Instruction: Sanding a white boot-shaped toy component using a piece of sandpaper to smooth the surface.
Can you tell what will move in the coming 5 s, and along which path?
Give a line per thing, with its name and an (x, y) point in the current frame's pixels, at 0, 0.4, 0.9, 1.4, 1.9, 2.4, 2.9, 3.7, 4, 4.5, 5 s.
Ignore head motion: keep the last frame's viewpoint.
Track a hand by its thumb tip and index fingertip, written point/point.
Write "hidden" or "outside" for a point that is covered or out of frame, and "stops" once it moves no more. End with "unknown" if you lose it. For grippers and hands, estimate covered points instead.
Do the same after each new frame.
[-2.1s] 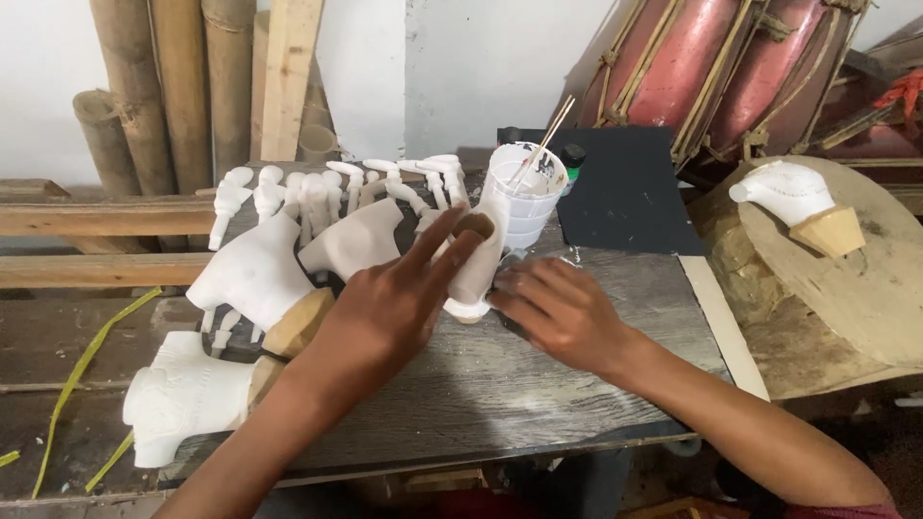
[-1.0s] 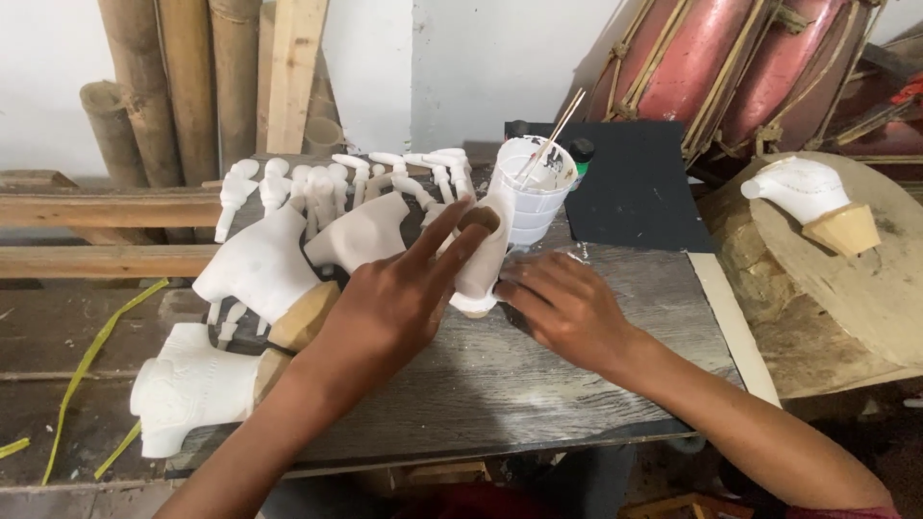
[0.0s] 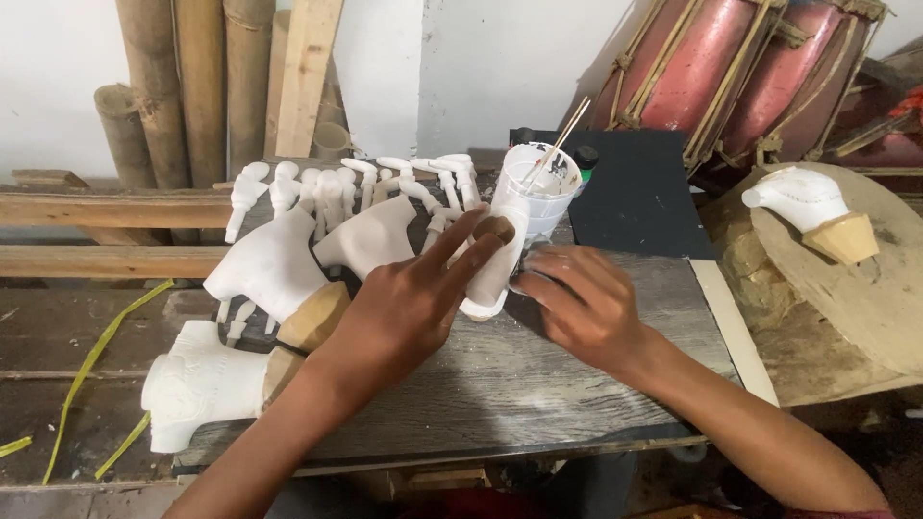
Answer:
white carved puppet torso with wooden base: (493, 262) (496, 260) (498, 260) (490, 258) (497, 260) (522, 272) (488, 265) (494, 237) stops
small gray piece of sandpaper: (525, 268) (527, 262) (527, 270) (521, 255) (536, 256) (561, 255) (553, 260) (544, 200) (538, 205) (543, 188) (549, 178)
left hand: (438, 285)/(504, 230) (433, 289)/(503, 233) (447, 288)/(501, 234) (450, 282)/(499, 223) (484, 311)/(503, 224) (524, 300)/(502, 208) (462, 208)/(459, 186) (479, 181)/(491, 168) (466, 178)/(496, 175) (472, 180)/(517, 202) (460, 182)/(507, 210)
right hand: (538, 275)/(517, 284) (541, 270)/(515, 279) (541, 280)/(519, 278) (547, 276)/(514, 269) (556, 265)/(532, 239) (560, 280)/(562, 243) (543, 306)/(518, 281) (578, 316)/(523, 234) (575, 280)/(515, 226) (573, 296)/(517, 221) (568, 279)/(523, 218)

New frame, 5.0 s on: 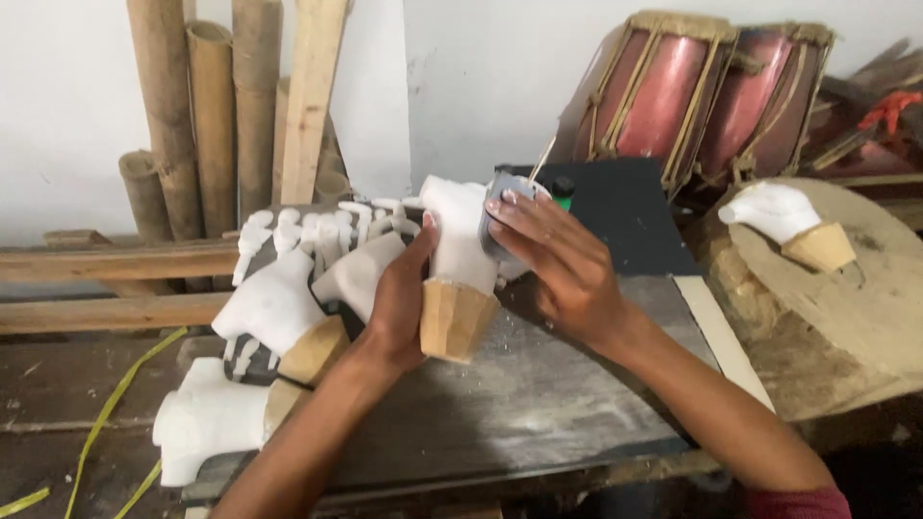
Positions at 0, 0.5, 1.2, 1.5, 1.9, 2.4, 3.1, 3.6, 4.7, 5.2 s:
white carved puppet torso with wooden base: (461, 265) (458, 259) (462, 264) (464, 270) (467, 271) (464, 272) (465, 287) (479, 268) (476, 248) (487, 260)
small gray piece of sandpaper: (505, 206) (500, 201) (496, 207) (498, 213) (502, 207) (499, 225) (493, 234) (512, 220) (536, 210) (547, 206)
left hand: (430, 215)/(478, 237) (428, 210)/(478, 231) (434, 219)/(487, 245) (441, 222)/(484, 249) (450, 217)/(491, 246) (456, 225)/(489, 250) (461, 239)/(489, 250) (473, 228)/(498, 238) (451, 218)/(473, 209) (471, 212)/(462, 190)
right hand: (527, 294)/(487, 243) (522, 283)/(481, 237) (522, 301)/(480, 243) (509, 281)/(482, 251) (499, 285)/(474, 252) (492, 279)/(478, 266) (518, 287)/(480, 270) (545, 285)/(499, 247) (559, 270)/(507, 261) (568, 270)/(524, 248)

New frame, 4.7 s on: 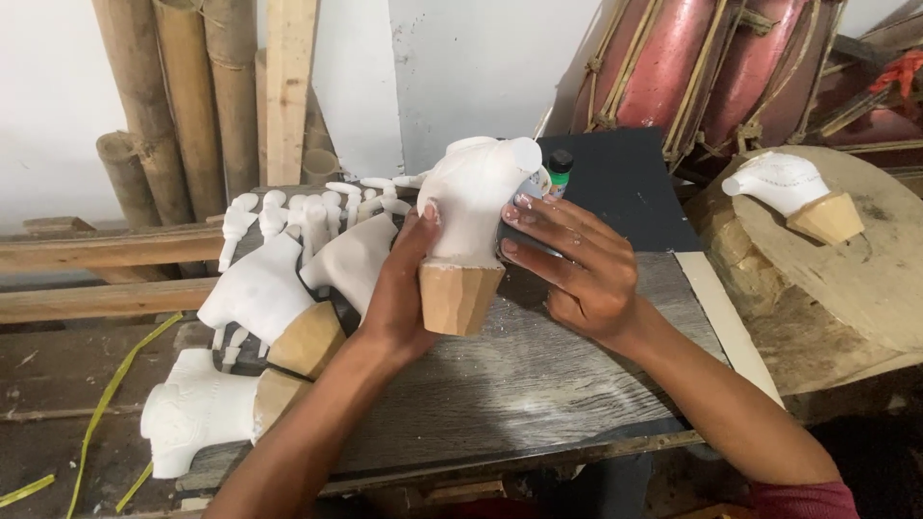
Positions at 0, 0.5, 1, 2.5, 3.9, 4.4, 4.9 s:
white carved puppet torso with wooden base: (466, 235) (478, 247) (471, 245) (466, 256) (465, 245) stops
small gray piece of sandpaper: (529, 193) (540, 188) (519, 192) (514, 199) (518, 194) (507, 205) (513, 203)
left hand: (438, 204)/(463, 192) (458, 197)/(451, 172) (437, 195)/(434, 169) (431, 219)/(405, 180) (445, 212)/(403, 163) (433, 204)/(395, 159) (434, 214)/(397, 171)
right hand: (554, 257)/(498, 248) (563, 258)/(516, 235) (541, 276)/(487, 251) (548, 241)/(499, 227) (507, 254)/(489, 239) (518, 289)/(480, 249) (523, 259)/(486, 245)

